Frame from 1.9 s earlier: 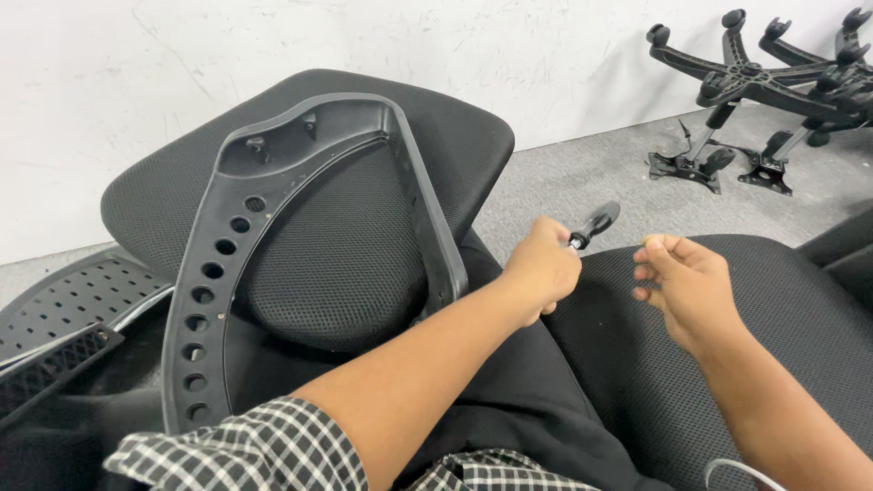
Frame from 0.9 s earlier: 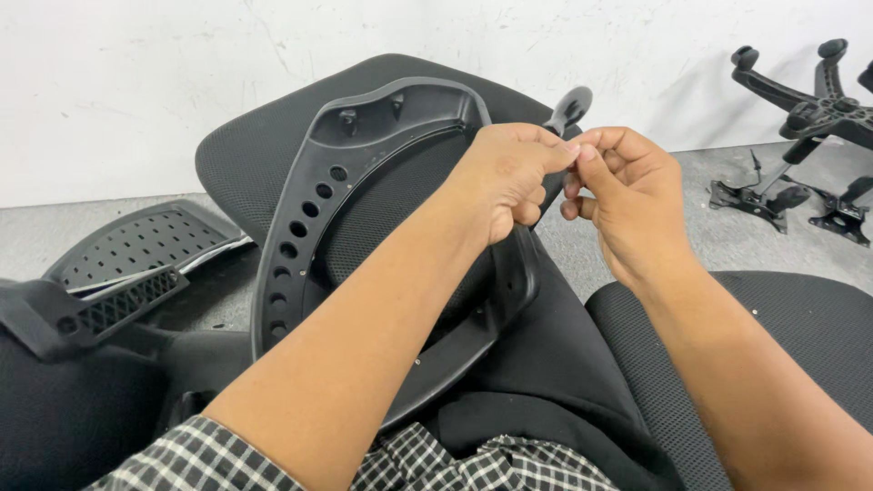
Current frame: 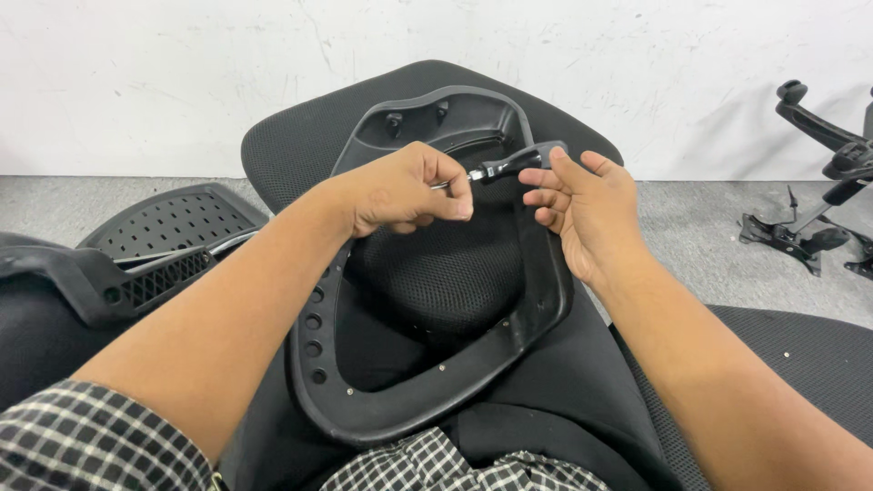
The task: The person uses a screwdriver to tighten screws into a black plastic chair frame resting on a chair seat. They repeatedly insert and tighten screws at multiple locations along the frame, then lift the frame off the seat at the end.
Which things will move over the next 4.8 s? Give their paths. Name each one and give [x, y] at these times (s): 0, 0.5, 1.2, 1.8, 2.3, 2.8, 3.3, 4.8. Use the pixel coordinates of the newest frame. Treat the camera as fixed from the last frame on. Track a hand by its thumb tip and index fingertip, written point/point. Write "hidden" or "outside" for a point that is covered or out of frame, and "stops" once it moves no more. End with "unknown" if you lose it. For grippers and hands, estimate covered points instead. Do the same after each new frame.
black-handled screwdriver: [491, 170] [472, 183] [478, 181] [510, 163] [511, 169] stops
left hand: [471, 216]/[460, 216] [447, 221]/[436, 223] [413, 162]/[407, 169] [395, 163]/[390, 169] [398, 164]/[397, 170] [402, 165]/[402, 168] [397, 171]/[395, 175] [402, 176]/[402, 178]
right hand: [560, 153]/[584, 153] [525, 157]/[531, 158] [539, 170]/[542, 163] [582, 162]/[586, 150] [580, 165]/[583, 153] [582, 165]/[584, 154] [581, 162]/[577, 155] [577, 145]/[567, 165]

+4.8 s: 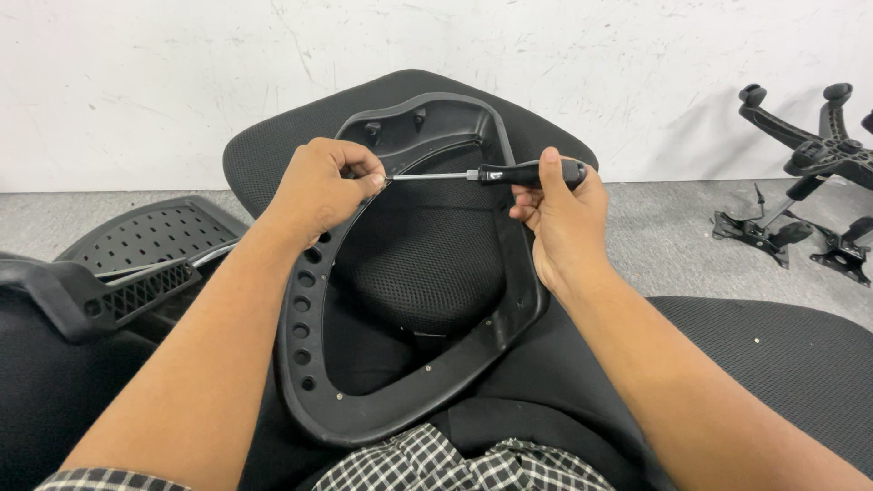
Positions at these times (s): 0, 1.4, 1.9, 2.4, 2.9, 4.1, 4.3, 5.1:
black-handled screwdriver: [490, 175] [521, 183] [523, 176] [511, 141] [514, 137] [497, 118] [493, 116] [481, 110]
black plastic chair frame with round holes: [415, 265] [409, 276] [409, 291] stops
small metal screw: [387, 179] [429, 157] [435, 173] [438, 163] [438, 162] [434, 168] stops
left hand: [381, 182]/[381, 184] [394, 197]/[355, 137] [392, 210]/[345, 151] [418, 188]/[394, 132] [417, 184]/[400, 132] [419, 187]/[405, 134] stops
right hand: [549, 148]/[540, 167] [577, 178]/[569, 189] [565, 163]/[586, 174] [548, 119]/[577, 117] [550, 113]/[578, 109] [524, 81]/[547, 68] [519, 78]/[542, 64] [497, 80]/[532, 34]

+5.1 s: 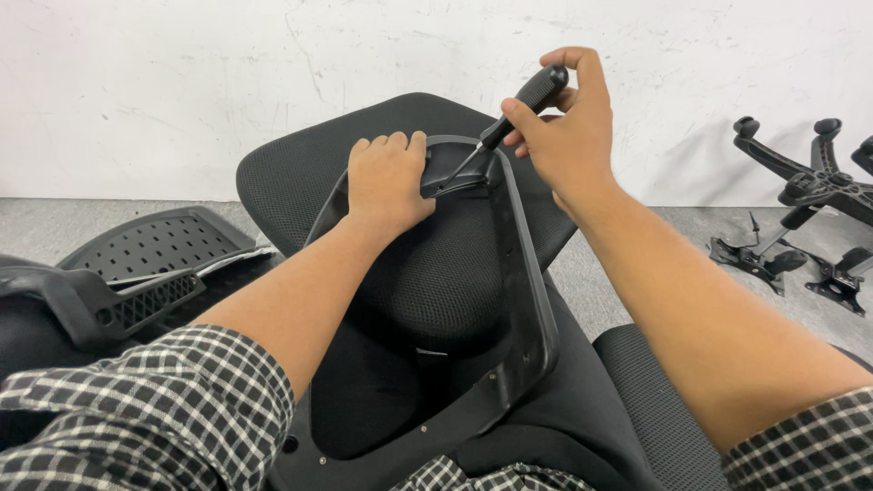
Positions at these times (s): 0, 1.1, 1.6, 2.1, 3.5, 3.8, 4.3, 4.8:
black-handled screwdriver: [492, 135] [480, 128] [483, 133] [485, 135] [472, 124] [472, 127] [471, 129] [461, 127]
right hand: [510, 108]/[544, 67] [522, 73]/[523, 28] [515, 77]/[518, 41] [525, 82]/[531, 33] [508, 58]/[505, 22] [494, 63]/[500, 28] [504, 73]/[506, 26] [478, 65]/[477, 24]

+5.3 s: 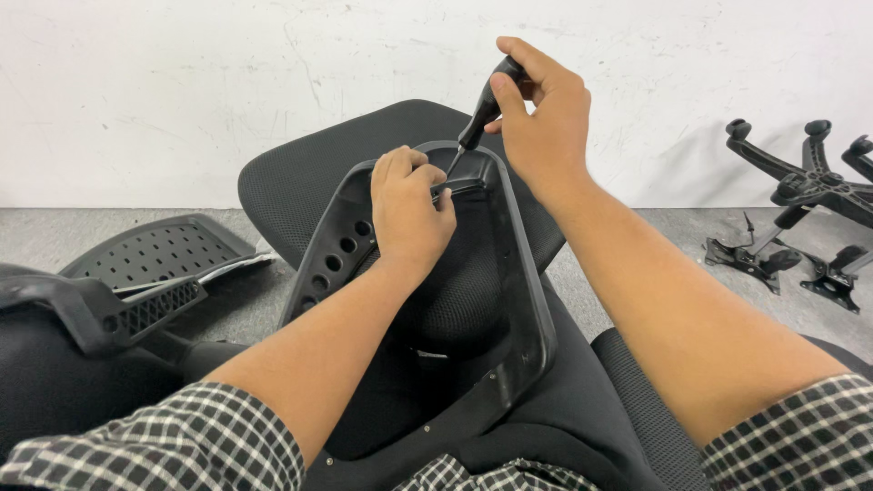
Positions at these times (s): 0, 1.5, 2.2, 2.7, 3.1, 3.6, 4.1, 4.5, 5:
black-handled screwdriver: [471, 135] [506, 162] [497, 159] [496, 146] [482, 125] [458, 115] [460, 114] [458, 122] [457, 123]
left hand: [444, 196]/[440, 184] [416, 183]/[436, 194] [421, 183]/[433, 198] [413, 183]/[433, 191] [396, 180]/[434, 191] [447, 213]/[442, 194] [443, 205]/[441, 196] stops
right hand: [497, 79]/[499, 38] [525, 153]/[580, 103] [517, 151]/[572, 97] [521, 134]/[578, 77] [518, 91]/[547, 32] [478, 55]/[479, 2] [472, 50]/[471, 8] [484, 60]/[475, 24] [480, 61]/[475, 25]

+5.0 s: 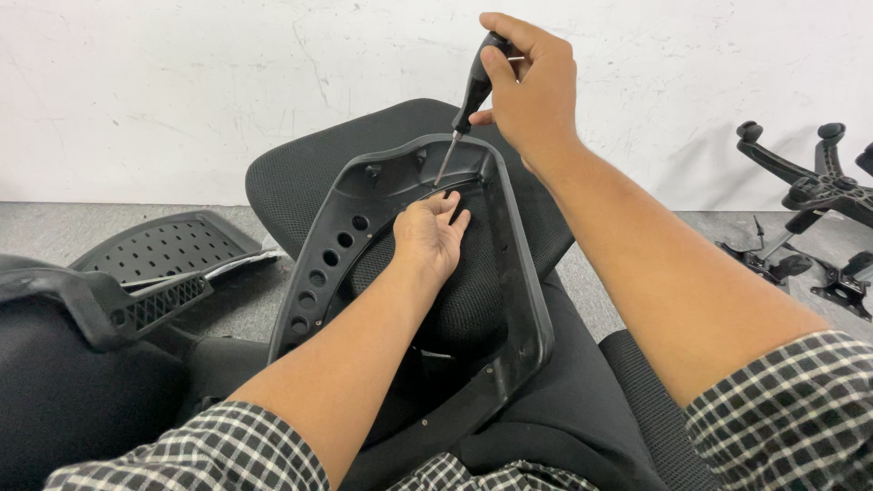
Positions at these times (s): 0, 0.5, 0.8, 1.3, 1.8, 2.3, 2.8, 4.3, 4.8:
right hand: [488, 55]/[483, 19] [487, 50]/[479, 14] [481, 54]/[480, 21] [485, 53]/[480, 17] [488, 52]/[480, 13] [469, 55]/[468, 20] [465, 58]/[469, 25] [471, 61]/[463, 19] [463, 50]/[458, 18]

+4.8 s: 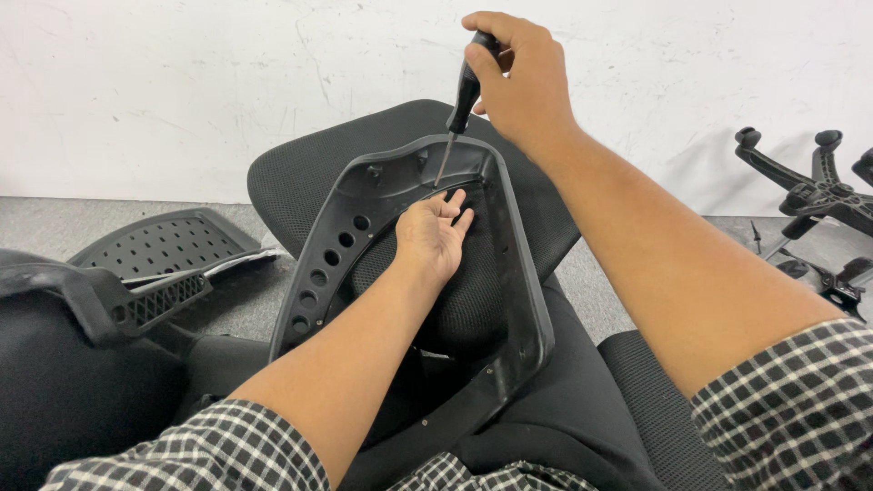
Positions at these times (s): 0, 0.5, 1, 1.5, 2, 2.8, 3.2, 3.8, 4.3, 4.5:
black-handled screwdriver: [458, 117] [458, 119] [462, 119] [461, 119] [463, 121] [463, 122] [464, 120] [461, 121] [467, 126] [473, 130]
right hand: [469, 51]/[464, 19] [469, 50]/[472, 47] [472, 51]/[473, 51] [469, 57]/[466, 70] [479, 76]/[471, 68] [469, 79]/[474, 71] [477, 75]/[468, 65] [470, 74]/[468, 73] [473, 81]/[471, 78] [485, 89]/[488, 77]

